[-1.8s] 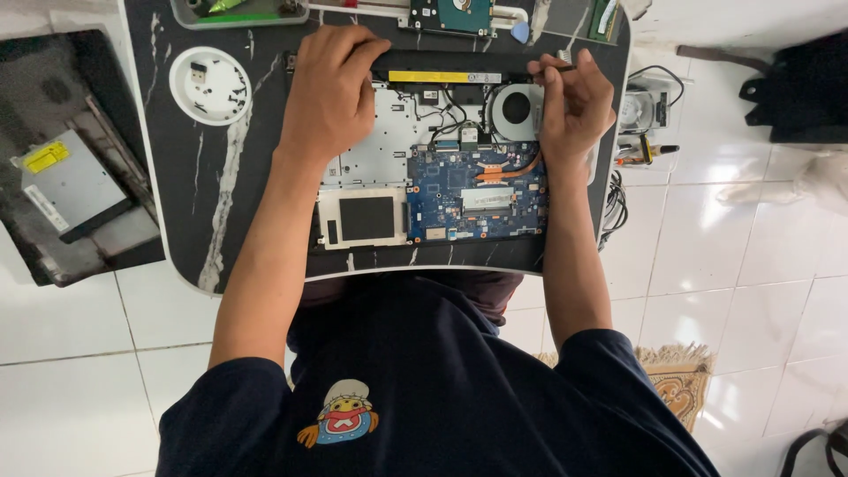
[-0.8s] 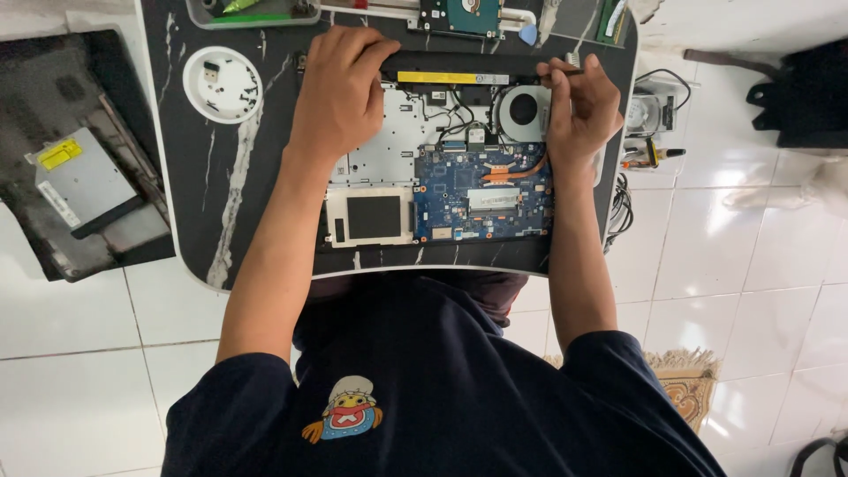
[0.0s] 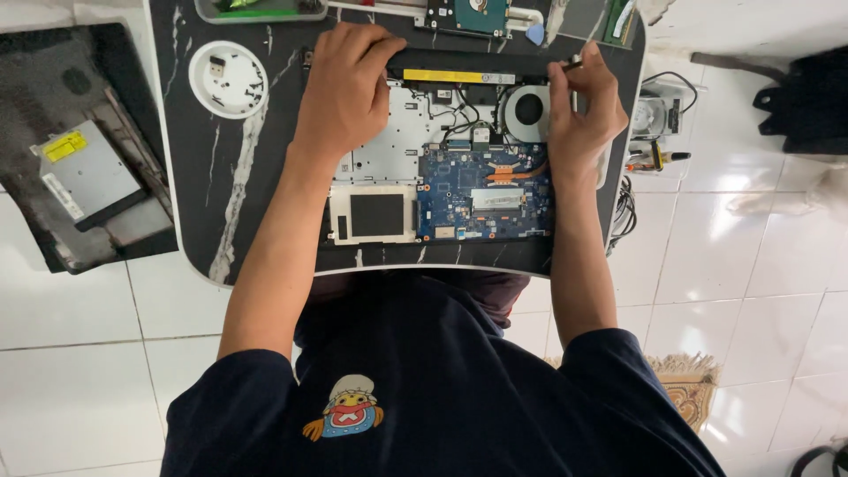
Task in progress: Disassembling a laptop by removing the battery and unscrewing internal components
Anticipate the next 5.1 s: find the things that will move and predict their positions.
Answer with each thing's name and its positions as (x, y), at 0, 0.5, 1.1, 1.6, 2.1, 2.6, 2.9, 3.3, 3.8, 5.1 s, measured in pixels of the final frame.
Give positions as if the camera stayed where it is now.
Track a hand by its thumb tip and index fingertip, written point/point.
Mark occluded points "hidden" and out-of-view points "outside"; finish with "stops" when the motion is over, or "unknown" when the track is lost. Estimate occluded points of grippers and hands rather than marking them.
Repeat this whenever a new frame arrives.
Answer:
thin black tweezers: (571, 65) (566, 71) hidden hidden hidden hidden hidden hidden (623, 48) hidden
left hand: (388, 67)/(404, 42) (388, 68)/(404, 43) (387, 69)/(404, 47) (410, 64)/(420, 37) (604, 66)/(589, 73) (595, 60)/(592, 65) (603, 64)/(570, 77) (604, 68)/(584, 82) (605, 71)/(629, 45) (400, 68)/(394, 44)
right hand: (557, 69)/(590, 51) (557, 80)/(579, 63) (558, 73)/(567, 79) (562, 67)/(579, 54) (563, 66)/(590, 64) (564, 66)/(568, 81) (566, 67)/(571, 99) (572, 70)/(571, 96) (574, 67)/(588, 62) (551, 67)/(574, 77)

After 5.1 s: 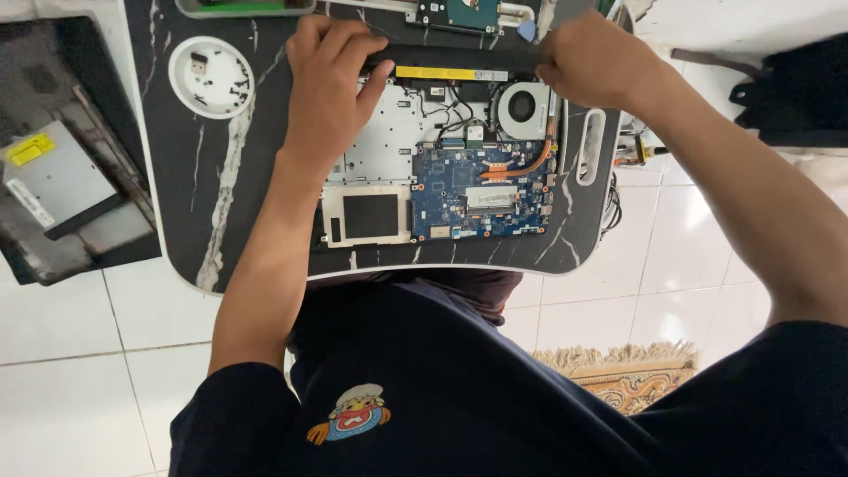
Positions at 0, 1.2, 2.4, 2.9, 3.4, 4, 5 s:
left hand: (391, 68)/(385, 42) (397, 69)/(385, 46) (395, 74)/(385, 42) (516, 260)/(521, 217) (571, 335)/(570, 324) (299, 98)/(323, 120) (345, 97)/(271, 63)
right hand: (542, 66)/(564, 75) (539, 60)/(583, 74) (568, 68)/(575, 70) (578, 237)/(552, 225) (575, 311)/(553, 301) (617, 99)/(614, 84) (565, 86)/(576, 75)

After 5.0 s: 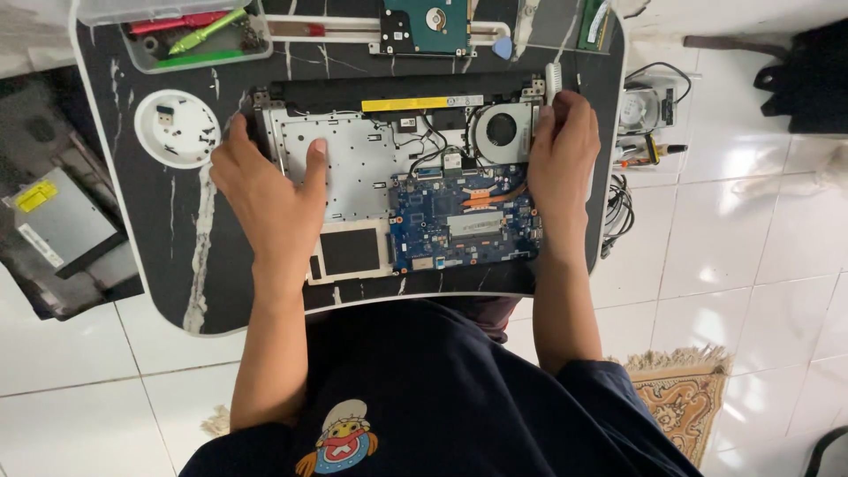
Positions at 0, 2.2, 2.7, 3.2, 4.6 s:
long screwdriver with clear and red handle: (317, 29) hidden hidden (291, 34) (724, 113)
hard drive with green circuit board: (425, 25) hidden (552, 32) (497, 20) (416, 32)

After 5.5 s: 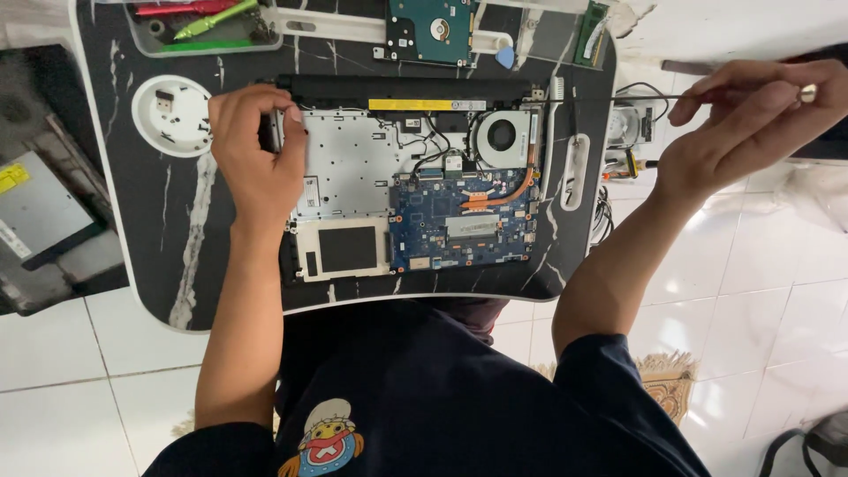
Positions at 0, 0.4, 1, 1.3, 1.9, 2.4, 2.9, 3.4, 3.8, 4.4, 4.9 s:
long screwdriver with clear and red handle: (709, 97) (706, 101) (690, 103) (687, 103) (676, 105) (646, 97) (631, 87) (624, 100) (628, 106) (631, 97) (635, 72)
right hand: (794, 89)/(776, 75) (787, 97)/(776, 81) (766, 103)/(757, 89) (757, 105)/(753, 87) (739, 113)/(741, 94) (691, 54)/(691, 85) (684, 18)/(691, 92) (684, 55)/(671, 86) (668, 74)/(674, 93) (656, 83)/(649, 69) (678, 28)/(698, 33)

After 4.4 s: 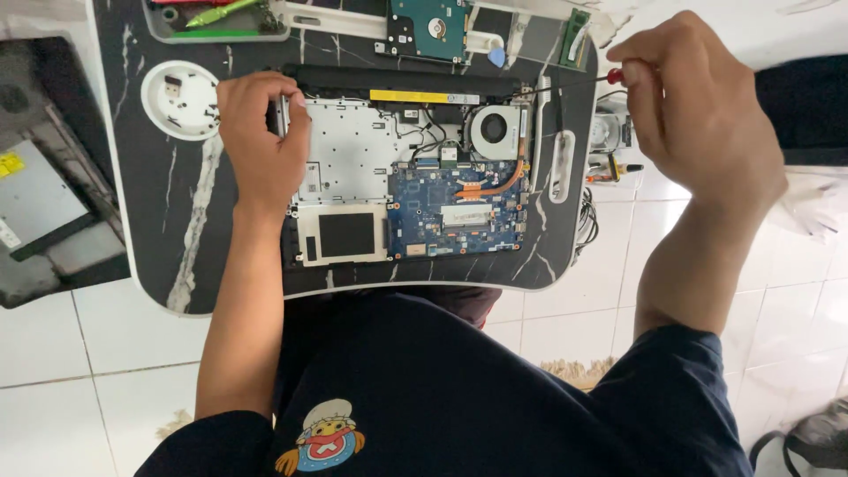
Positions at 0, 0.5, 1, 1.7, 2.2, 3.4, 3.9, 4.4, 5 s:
long screwdriver with clear and red handle: (615, 77) (618, 51) (618, 79) (620, 69) (633, 71) (644, 69) (643, 74) (652, 83) (639, 67)
right hand: (637, 63)/(630, 51) (655, 9)/(672, 14) (654, 70)/(684, 51) (661, 72)/(690, 49) (689, 72)/(697, 60) (692, 68)/(715, 59) (682, 73)/(726, 47) (689, 85)/(730, 56) (618, 54)/(754, 41)

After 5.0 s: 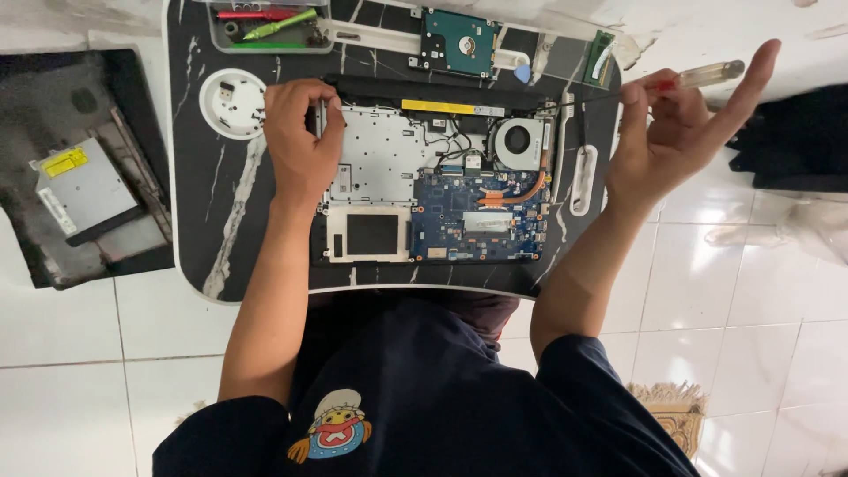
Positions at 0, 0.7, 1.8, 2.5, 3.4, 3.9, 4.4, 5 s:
long screwdriver with clear and red handle: (659, 86) (669, 85) (674, 80) (688, 83) (758, 86) (725, 97) (686, 81) (463, 29)
left hand: (332, 102)/(335, 101) (303, 97)/(309, 90) (328, 106)/(353, 99) (327, 106)/(349, 99) (479, 135)/(477, 105) (268, 86)/(267, 75) (250, 88)/(239, 76) (335, 127)/(327, 99)
right hand: (638, 74)/(772, 63) (657, 83)/(682, 66) (608, 76)/(759, 69) (637, 81)/(783, 81) (682, 88)/(842, 98) (659, 99)/(789, 113) (615, 86)/(758, 104) (426, 50)/(514, 8)

